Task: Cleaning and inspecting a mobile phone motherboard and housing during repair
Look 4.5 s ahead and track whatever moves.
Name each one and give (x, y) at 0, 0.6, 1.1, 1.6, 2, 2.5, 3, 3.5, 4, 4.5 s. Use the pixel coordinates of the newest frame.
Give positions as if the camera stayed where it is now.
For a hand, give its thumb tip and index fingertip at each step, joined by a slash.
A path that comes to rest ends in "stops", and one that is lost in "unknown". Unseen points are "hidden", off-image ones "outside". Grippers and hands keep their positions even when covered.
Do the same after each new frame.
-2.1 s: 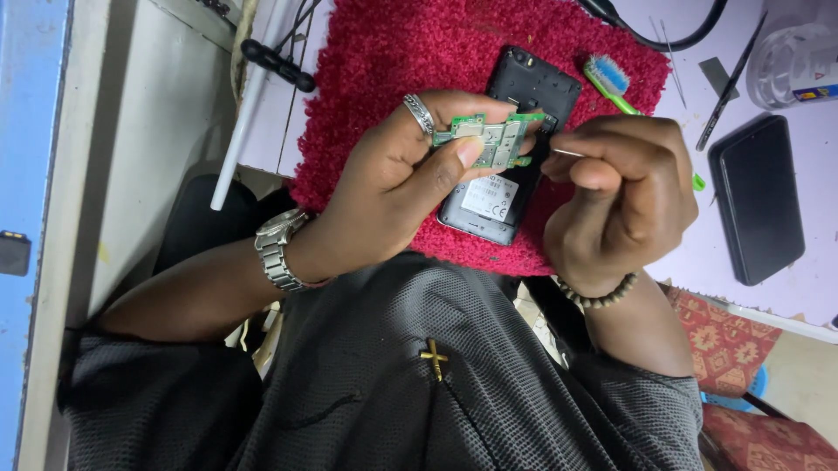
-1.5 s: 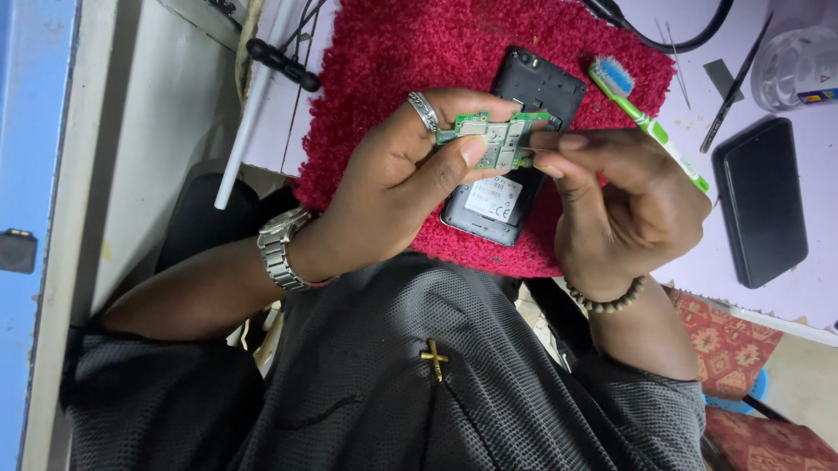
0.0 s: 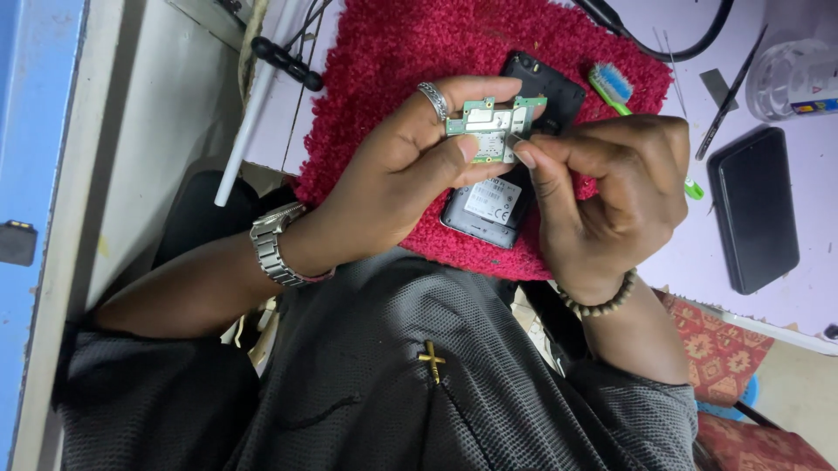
green phone motherboard: (495, 130) (502, 127) (502, 126) (540, 155) (552, 191) (533, 160) (503, 142) (490, 113) (508, 125) (523, 126)
thin small metal pin: (519, 140) (549, 135) hidden hidden hidden hidden (568, 147) (572, 152) (612, 188) (612, 188)
left hand: (482, 144)/(515, 89) (482, 142)/(517, 88) (433, 105)/(512, 64) (336, 106)/(539, 76) (346, 152)/(560, 120) (473, 158)/(544, 124) (495, 160)/(510, 124) (486, 140)/(491, 79) (499, 145)/(506, 96) (515, 154)/(523, 84)
right hand: (527, 145)/(539, 140) (576, 135)/(582, 144) (688, 181)/(645, 164) (792, 218)/(741, 186) (747, 192)/(729, 176) (455, 319)/(451, 312) (590, 149)/(615, 152) (584, 137)/(601, 151) (718, 130)/(743, 130) (739, 124)/(739, 100)

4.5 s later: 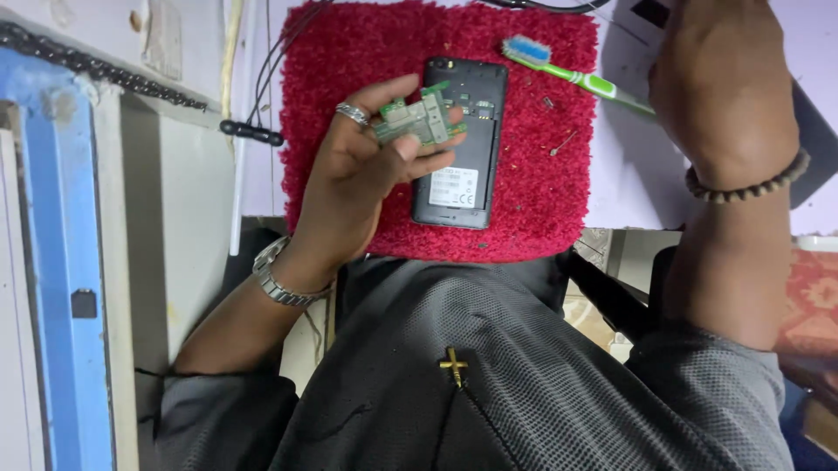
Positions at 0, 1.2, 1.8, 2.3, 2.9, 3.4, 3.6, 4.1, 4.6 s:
green phone motherboard: (419, 119) (425, 135) (422, 141) (413, 143) (409, 157) stops
black ESD tweezers: hidden hidden hidden (515, 54) (555, 154) (540, 158) (521, 151) (506, 164) (500, 173)
left hand: (411, 144)/(416, 86) (411, 149)/(421, 103) (406, 150)/(422, 105) (415, 150)/(420, 114) (413, 161)/(424, 129) (413, 153)/(417, 124) stops
right hand: (694, 41)/(682, 20) (660, 63)/(681, 60) (694, 34)/(668, 31) (509, 101)/(567, 30) (545, 147)/(505, 128) (516, 147)/(491, 132) (488, 153)/(482, 135) (480, 156)/(467, 148) (476, 161)/(460, 157)

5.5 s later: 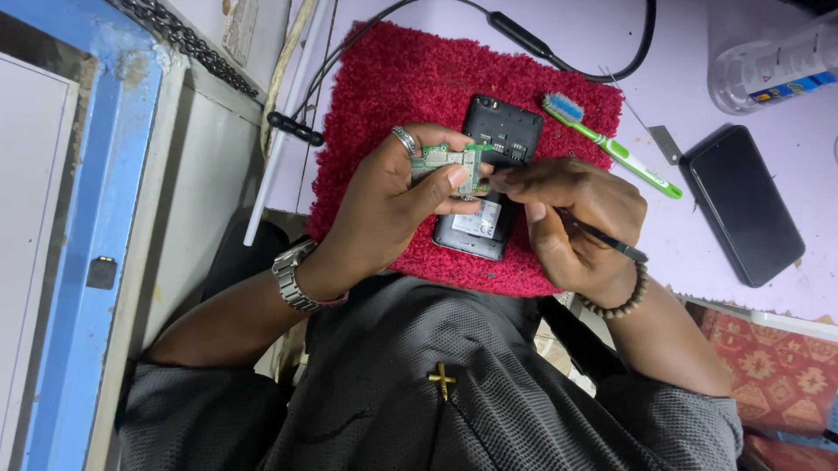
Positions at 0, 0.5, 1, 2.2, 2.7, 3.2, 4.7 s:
green phone motherboard: (452, 170) (453, 170) (453, 170) (459, 153) stops
black ESD tweezers: (563, 216) (563, 216) (562, 218) (569, 170) (564, 169) (561, 193) (547, 200)
left hand: (462, 174)/(467, 145) (463, 175)/(467, 147) (461, 176)/(467, 148) (445, 156)/(469, 129) (398, 131)/(467, 111) (433, 151)/(469, 120) (451, 164)/(467, 124)
right hand: (535, 201)/(515, 200) (533, 198)/(514, 199) (530, 201)/(512, 197) (550, 178)/(551, 156) (548, 174)/(547, 154) (549, 195)/(535, 169) (526, 191)/(518, 192)

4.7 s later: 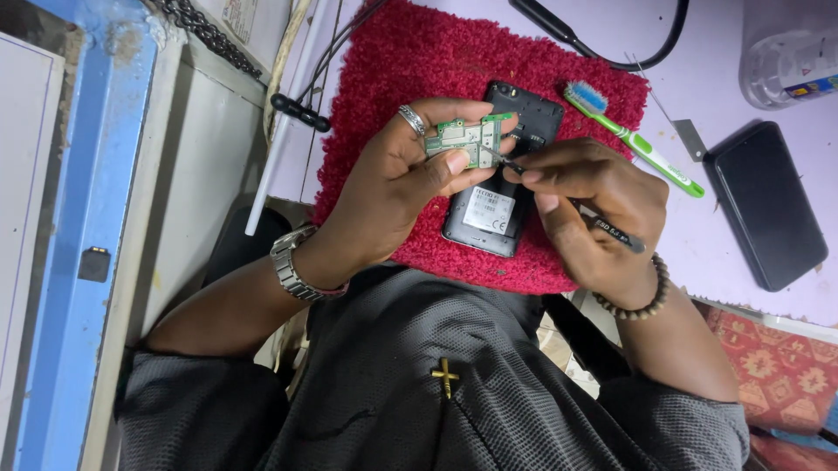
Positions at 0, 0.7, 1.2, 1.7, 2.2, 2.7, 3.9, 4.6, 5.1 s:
black ESD tweezers: (566, 198) (555, 199) (542, 197) (523, 211) (511, 200) (504, 202) (508, 208) stops
left hand: (465, 156)/(483, 112) (465, 158)/(487, 118) (460, 151)/(481, 107) (458, 156)/(478, 111) (456, 150)/(476, 109) stops
right hand: (543, 187)/(534, 187) (525, 195)/(513, 187) (520, 193)/(513, 186) (514, 211)/(510, 209) (505, 218)/(492, 193) (498, 218)/(487, 199) (507, 215)/(486, 198) (504, 216)/(485, 202) (512, 215)/(489, 205)

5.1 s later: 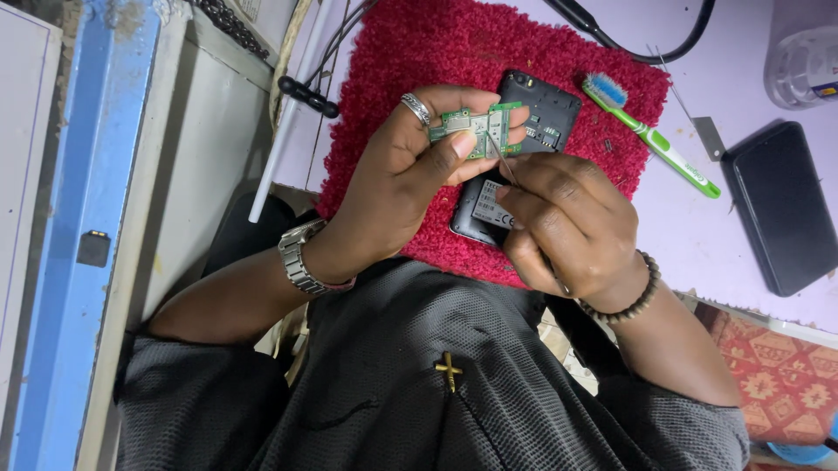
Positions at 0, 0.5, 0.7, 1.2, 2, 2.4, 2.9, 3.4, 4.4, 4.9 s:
black ESD tweezers: (525, 208) (561, 196) (555, 197) (520, 201) (544, 202) (521, 200) (552, 201) (579, 190) (556, 195) (555, 196)
left hand: (467, 141)/(488, 106) (470, 141)/(492, 105) (468, 139)/(489, 105) (465, 140)/(488, 103) (466, 139)/(491, 104) (466, 140)/(493, 100) (468, 142)/(492, 106) (478, 162)/(490, 99) stops
right hand: (527, 212)/(503, 200) (557, 185)/(519, 187) (548, 186)/(514, 186) (522, 211)/(499, 195) (540, 202)/(508, 193) (514, 212)/(496, 195) (548, 193)/(512, 194) (566, 179)/(584, 170) (548, 201)/(537, 185) (550, 202)/(536, 187)

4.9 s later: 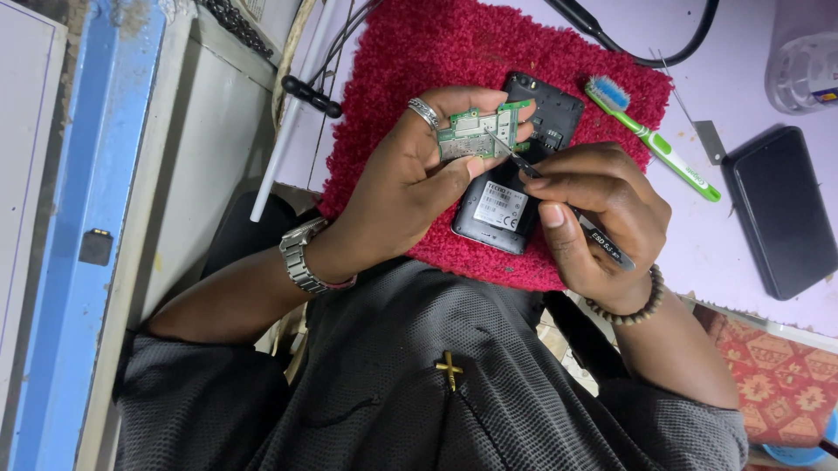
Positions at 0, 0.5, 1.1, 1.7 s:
green phone motherboard: (484, 133) (483, 132) (487, 134) (493, 152)
black ESD tweezers: (559, 199) (557, 197) (577, 209) (489, 275)
left hand: (480, 163)/(500, 103) (477, 164)/(498, 102) (476, 151)/(502, 103) (402, 118)/(497, 69)
right hand: (554, 204)/(540, 189) (554, 203)/(538, 190) (574, 213)/(558, 200) (454, 287)/(438, 280)

